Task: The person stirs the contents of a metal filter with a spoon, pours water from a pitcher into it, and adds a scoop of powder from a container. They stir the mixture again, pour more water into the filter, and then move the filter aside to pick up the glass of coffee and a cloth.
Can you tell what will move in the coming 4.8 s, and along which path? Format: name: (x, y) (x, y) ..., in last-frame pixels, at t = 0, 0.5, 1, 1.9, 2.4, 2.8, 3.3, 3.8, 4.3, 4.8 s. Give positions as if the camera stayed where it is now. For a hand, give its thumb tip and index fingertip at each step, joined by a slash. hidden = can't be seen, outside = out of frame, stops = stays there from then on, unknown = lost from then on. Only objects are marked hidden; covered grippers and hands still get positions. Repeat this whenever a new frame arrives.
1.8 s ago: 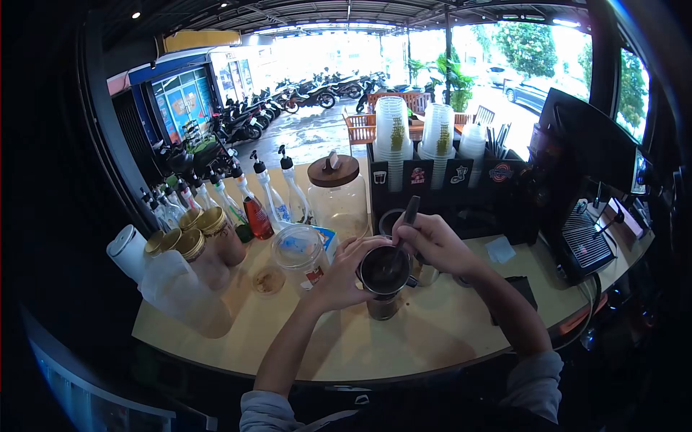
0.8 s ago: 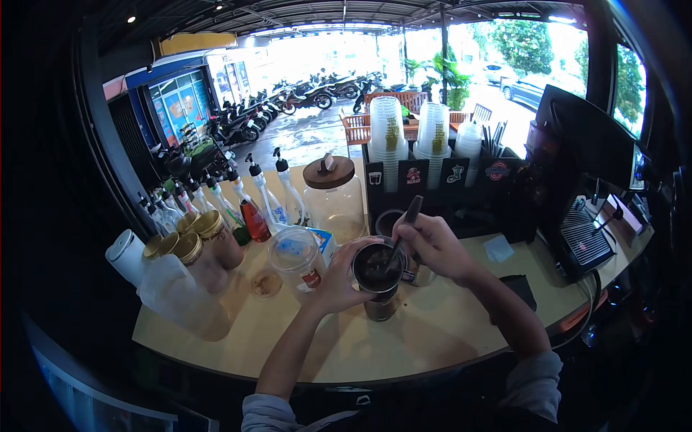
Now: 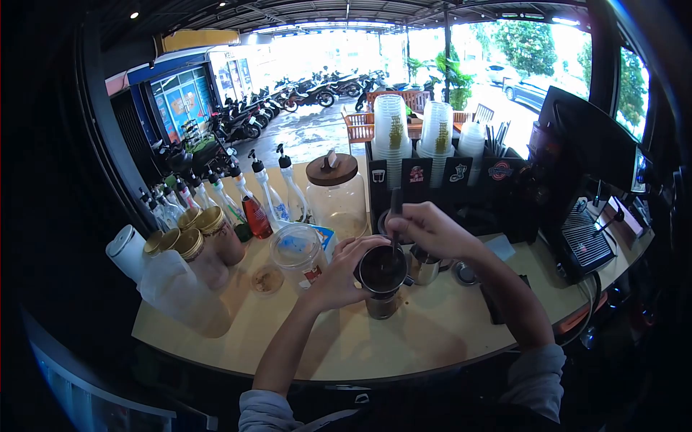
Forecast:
metal spoon: (396, 233) (395, 230) (406, 243) (400, 235) (397, 244) (399, 253) (413, 244) (406, 249) (389, 250) (356, 247)
left hand: (381, 292)/(383, 239) (380, 290)/(383, 238) (379, 288)/(380, 236) (381, 299)/(386, 245) (381, 296)/(373, 246) (385, 294)/(367, 243) (386, 288)/(368, 242) (389, 291)/(366, 241) (381, 253)/(377, 247) (360, 248)/(358, 241)
right hand: (388, 222)/(391, 232) (387, 225)/(391, 234) (408, 228)/(405, 239) (396, 227)/(402, 239) (400, 234)/(395, 243) (399, 245)/(396, 252) (421, 227)/(415, 237) (406, 243)/(409, 241) (404, 255)/(406, 239) (443, 257)/(442, 262)

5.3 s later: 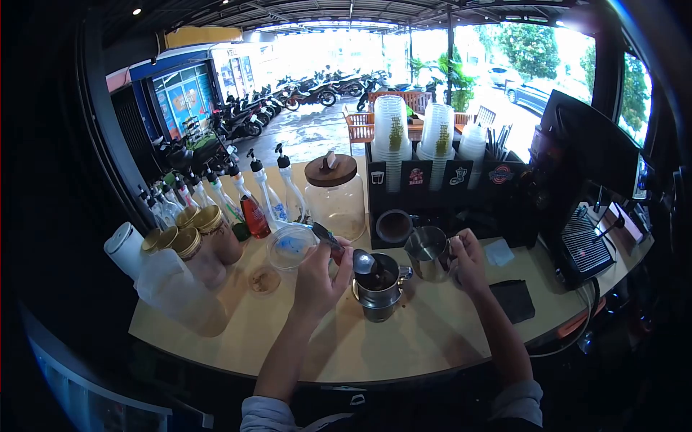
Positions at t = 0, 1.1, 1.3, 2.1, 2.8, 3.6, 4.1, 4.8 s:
small steel pitcher: (429, 253) (403, 238) (403, 240) (397, 236) (395, 229) (406, 234) (403, 241) (436, 259)
right hand: (451, 236)/(454, 242) (421, 226)/(432, 224) (419, 226)/(430, 224) (412, 221)/(425, 219) (412, 215)/(427, 214) (422, 220)/(438, 218) (420, 226)/(436, 224) (452, 240)/(461, 245)

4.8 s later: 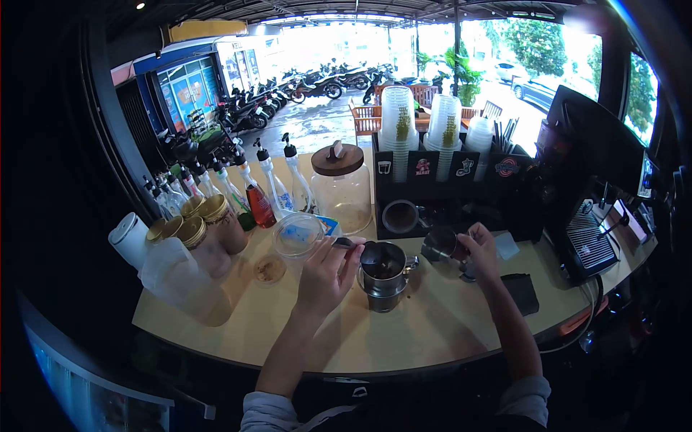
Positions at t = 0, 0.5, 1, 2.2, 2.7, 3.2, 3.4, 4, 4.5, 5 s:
metal spoon: (355, 247) (358, 251) hidden (398, 259) (415, 250) (415, 252) (420, 247) (414, 236) (402, 225) (400, 236)
metal coffee filter: (383, 271) (383, 271) (383, 271) (382, 263) (381, 253) (382, 261) stops
small steel pitcher: (442, 249) (432, 263) hidden (430, 267) stops
left hand: (357, 248)/(359, 240) (361, 251)/(364, 242) (394, 263)/(401, 246) (401, 280)/(379, 247) (392, 274)/(378, 227) (382, 284)/(385, 231) (384, 286)/(388, 232) unknown
right hand: (458, 231)/(467, 236) (451, 250)/(456, 255) (407, 273)/(399, 244) (414, 270)/(410, 262) (439, 242)/(430, 242) (443, 224)/(430, 229) (439, 218)/(431, 220) (429, 206)/(420, 211) (402, 198)/(399, 208) (412, 206)/(407, 213)

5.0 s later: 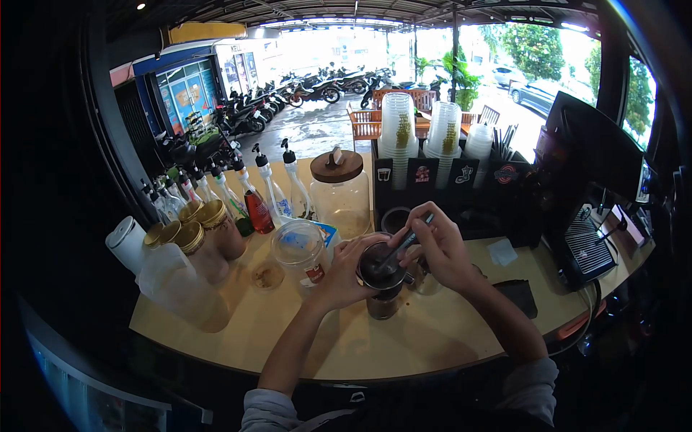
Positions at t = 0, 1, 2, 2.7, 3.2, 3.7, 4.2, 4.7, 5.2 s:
metal spoon: (401, 245) (403, 239) (403, 246) (408, 248) (417, 242) (464, 267) (428, 301) (426, 306) (426, 306)
left hand: (384, 288)/(384, 235) (389, 290)/(378, 238) (398, 287)/(372, 241) (388, 293)/(385, 240) (388, 284)/(376, 233) (385, 274)/(363, 231) (390, 277)/(368, 235) (395, 287)/(371, 242) (393, 286)/(368, 240)
right hand: (414, 216)/(408, 222) (418, 209)/(412, 215) (427, 221)/(423, 224) (416, 212)/(410, 226) (446, 200)/(430, 215) (510, 242)/(492, 249) (438, 310)/(437, 306) (446, 301)/(445, 291) (449, 274)/(449, 277)

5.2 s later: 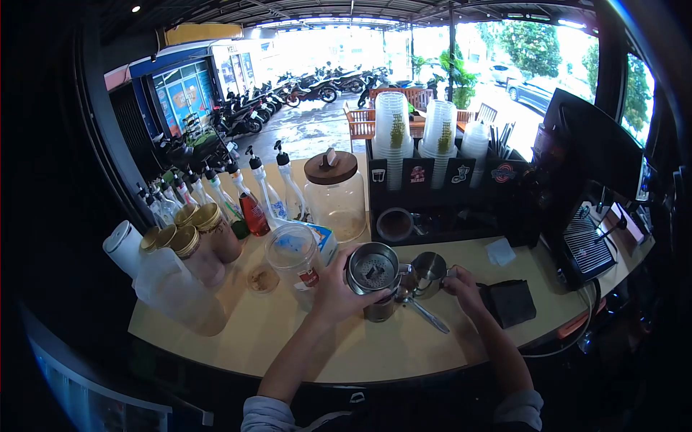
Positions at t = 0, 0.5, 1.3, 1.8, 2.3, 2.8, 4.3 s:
small steel pitcher: (427, 274) (426, 251) (396, 214) (388, 216) (402, 214) (394, 215) (401, 235)
right hand: (446, 275)/(446, 279) (450, 242)/(457, 251) (421, 203)/(434, 201) (414, 205)/(430, 202) (422, 201)/(438, 198) (415, 197)/(431, 194) (418, 213)/(438, 211)

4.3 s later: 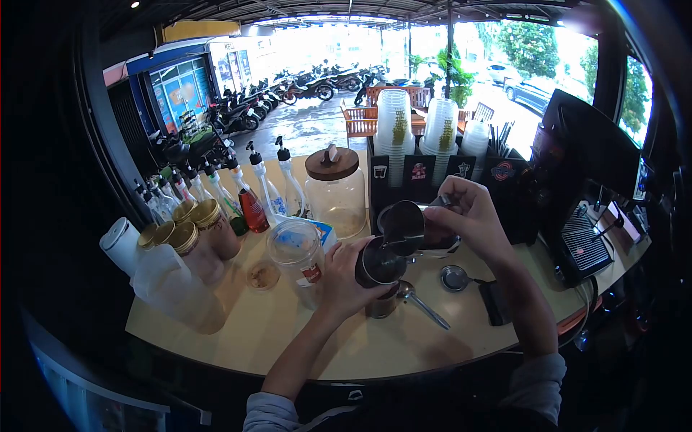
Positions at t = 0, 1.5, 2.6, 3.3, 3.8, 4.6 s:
small steel pitcher: (413, 228) (432, 225) (420, 259) stops
clear plastic container with red label: (298, 257) (298, 257) (298, 257) (298, 257) (298, 257) (317, 274)
left hand: (392, 282)/(370, 235) (394, 284)/(368, 238) (388, 276)/(360, 237) (390, 291)/(366, 246) (336, 305)/(304, 260) (324, 311)/(303, 266)
right hand: (424, 208)/(444, 206) (443, 206)/(456, 209) (439, 249)/(446, 256) (440, 263)/(446, 257) (426, 263)/(437, 239) (324, 271)/(325, 265)

